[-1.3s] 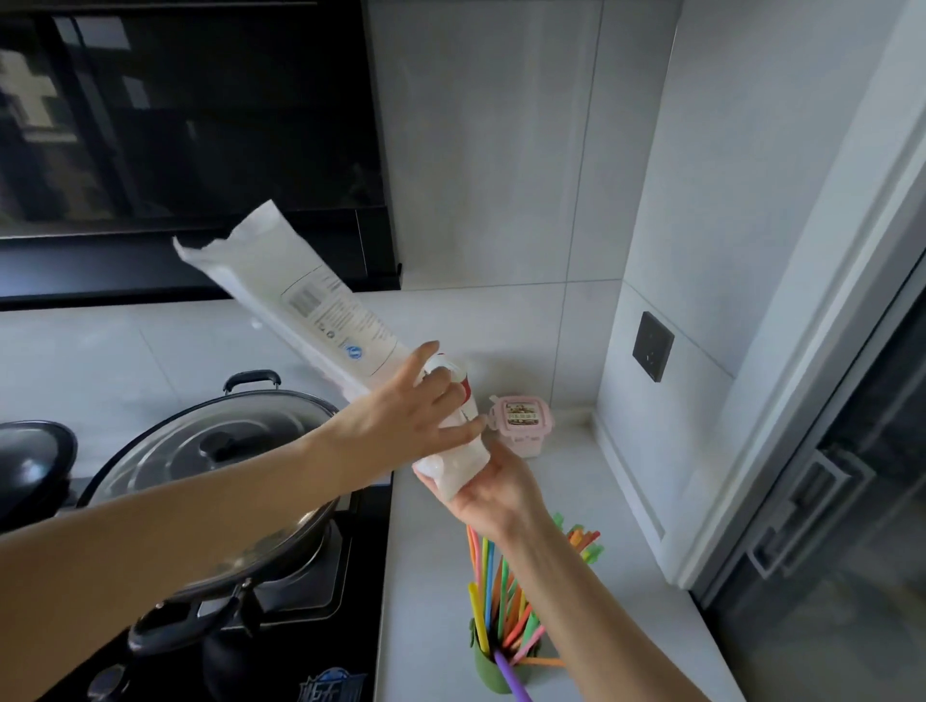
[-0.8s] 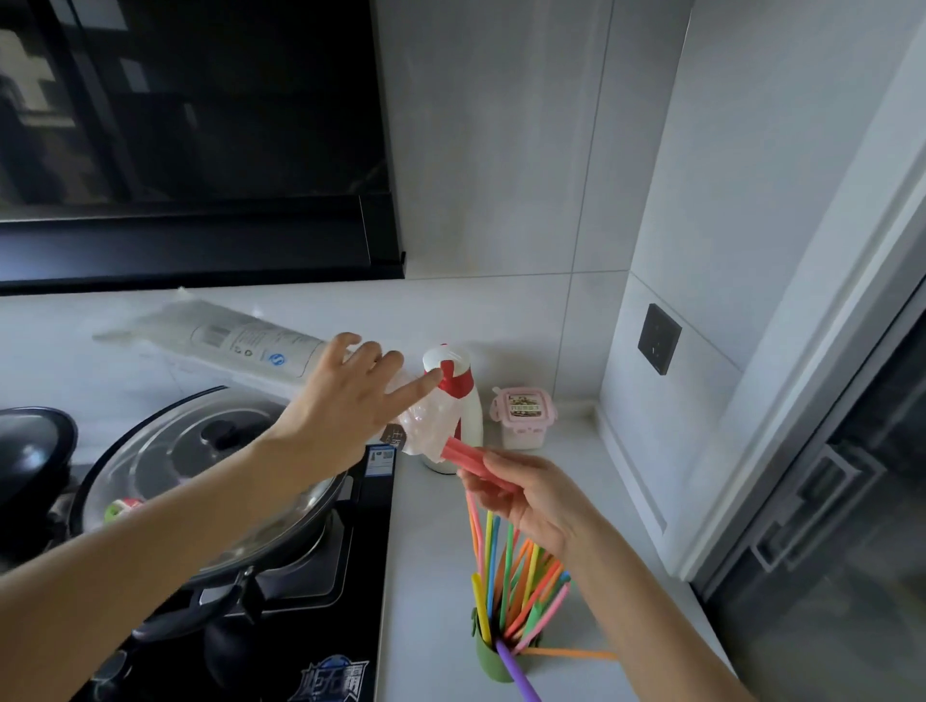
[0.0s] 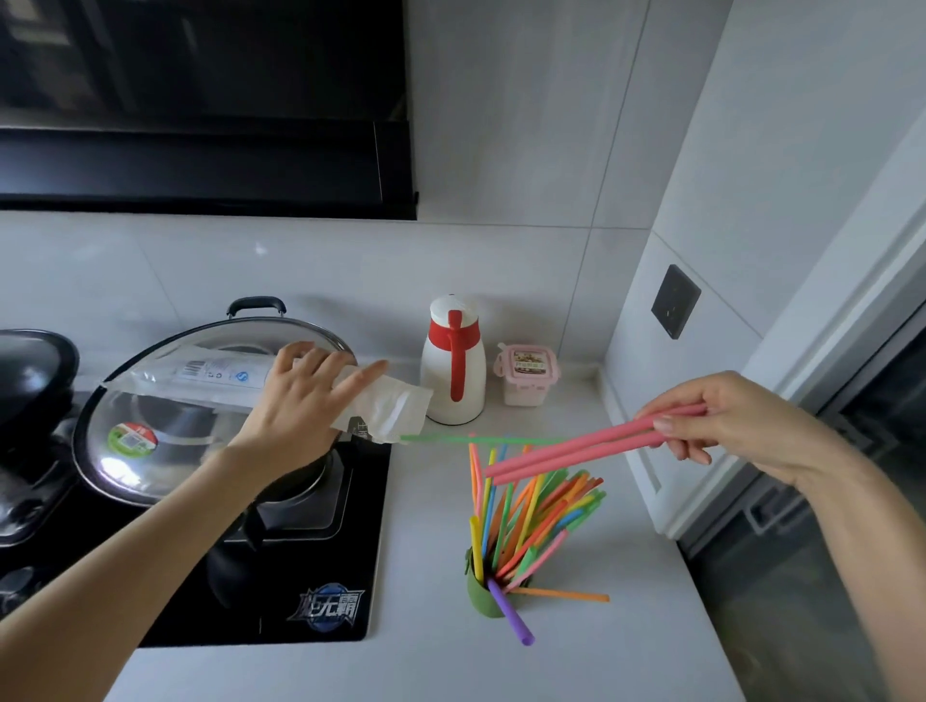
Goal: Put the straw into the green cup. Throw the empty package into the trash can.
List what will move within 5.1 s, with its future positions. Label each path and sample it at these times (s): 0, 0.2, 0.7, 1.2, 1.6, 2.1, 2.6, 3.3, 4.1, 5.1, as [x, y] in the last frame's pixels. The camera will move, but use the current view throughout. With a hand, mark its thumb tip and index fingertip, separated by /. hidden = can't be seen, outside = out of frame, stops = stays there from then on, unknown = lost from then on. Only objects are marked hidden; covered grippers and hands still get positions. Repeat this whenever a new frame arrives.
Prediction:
white plastic straw package: [260, 385] [258, 381] [268, 382] [293, 396] [390, 381] [418, 388] [447, 579] outside outside outside
bunch of pink straws: [593, 446] [606, 481] [525, 511] [501, 516] [513, 522] [513, 522] [513, 522] [513, 522] hidden hidden
left hand: [316, 426]/[373, 361] [309, 419]/[364, 358] [332, 420]/[381, 354] [364, 419]/[388, 339] [419, 400]/[429, 325] [436, 327]/[425, 332] [390, 546]/[401, 514] outside outside outside
right hand: [650, 428]/[632, 427] [655, 437]/[643, 445] [554, 460]/[545, 475] [499, 475]/[493, 476] [502, 415]/[523, 308] [531, 268]/[542, 253] [492, 531]/[474, 491] outside outside outside

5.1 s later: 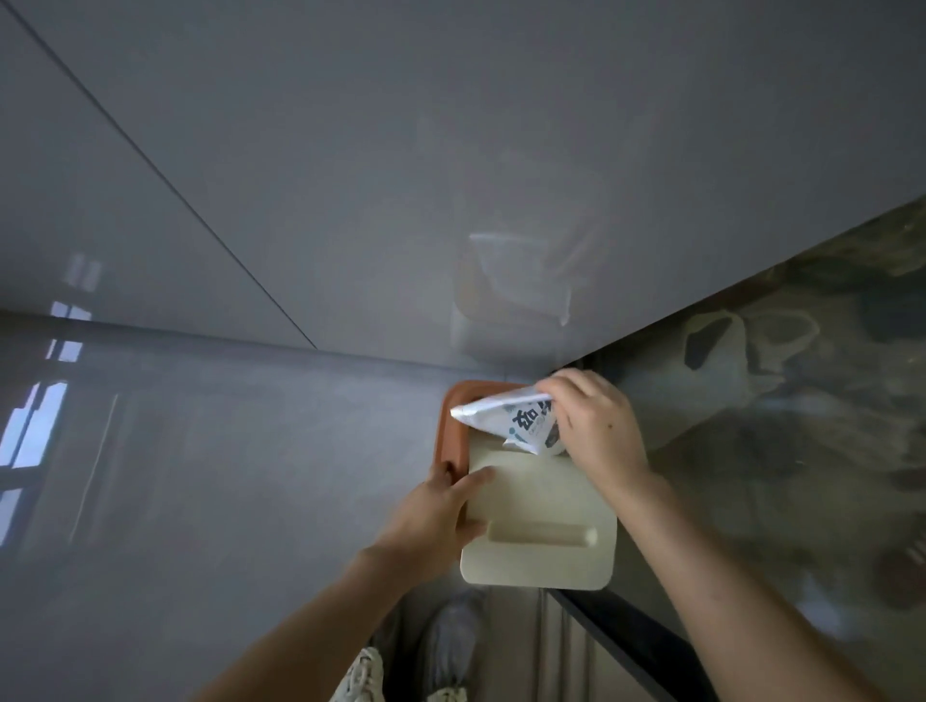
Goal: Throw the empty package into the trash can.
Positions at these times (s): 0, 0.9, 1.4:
cream trash can lid: [538, 517] [535, 594] [532, 484]
left hand: [482, 515]/[492, 459] [480, 551]/[477, 512] [481, 476]/[481, 430]
right hand: [565, 407]/[547, 395] [558, 483]/[527, 473] [572, 478]/[564, 474]

